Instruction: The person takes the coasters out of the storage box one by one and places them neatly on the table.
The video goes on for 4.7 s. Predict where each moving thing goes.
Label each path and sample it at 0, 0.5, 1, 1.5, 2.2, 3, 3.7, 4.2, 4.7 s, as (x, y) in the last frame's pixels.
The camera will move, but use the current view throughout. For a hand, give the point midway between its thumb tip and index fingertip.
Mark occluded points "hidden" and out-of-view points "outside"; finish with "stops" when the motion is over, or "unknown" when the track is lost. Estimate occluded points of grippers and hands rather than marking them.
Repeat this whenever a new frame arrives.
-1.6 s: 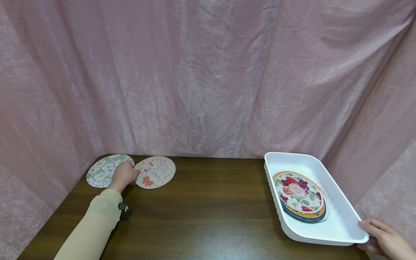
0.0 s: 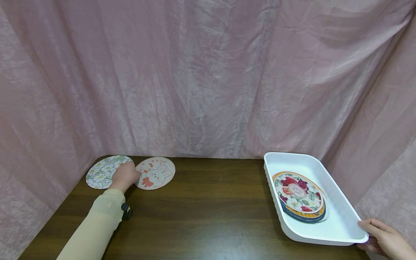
left hand: (135, 175) (139, 174) (152, 169) (167, 159) (185, 159) (208, 161) (225, 162) (237, 165) (249, 166)

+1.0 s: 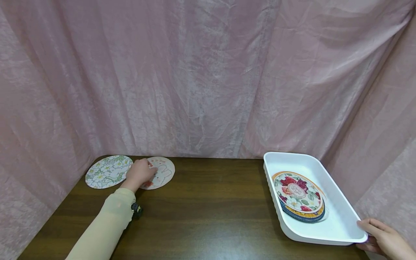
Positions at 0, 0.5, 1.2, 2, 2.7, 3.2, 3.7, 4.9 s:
left hand: (152, 169) (167, 159) (184, 159) (207, 161) (225, 162) (237, 165) (248, 166) (283, 181)

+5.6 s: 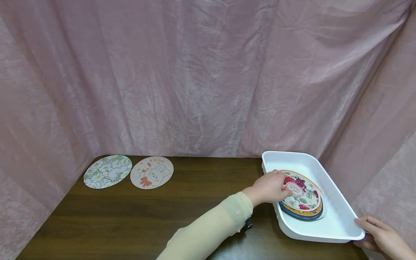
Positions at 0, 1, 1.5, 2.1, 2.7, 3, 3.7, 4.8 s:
left hand: (286, 187) (282, 189) (281, 190) (279, 192) (283, 187) (283, 188) (284, 186) (288, 176)

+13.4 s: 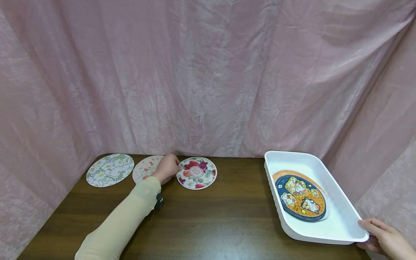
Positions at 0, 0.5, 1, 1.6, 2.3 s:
left hand: (178, 167) (178, 169) (178, 167) (189, 165) (205, 162)

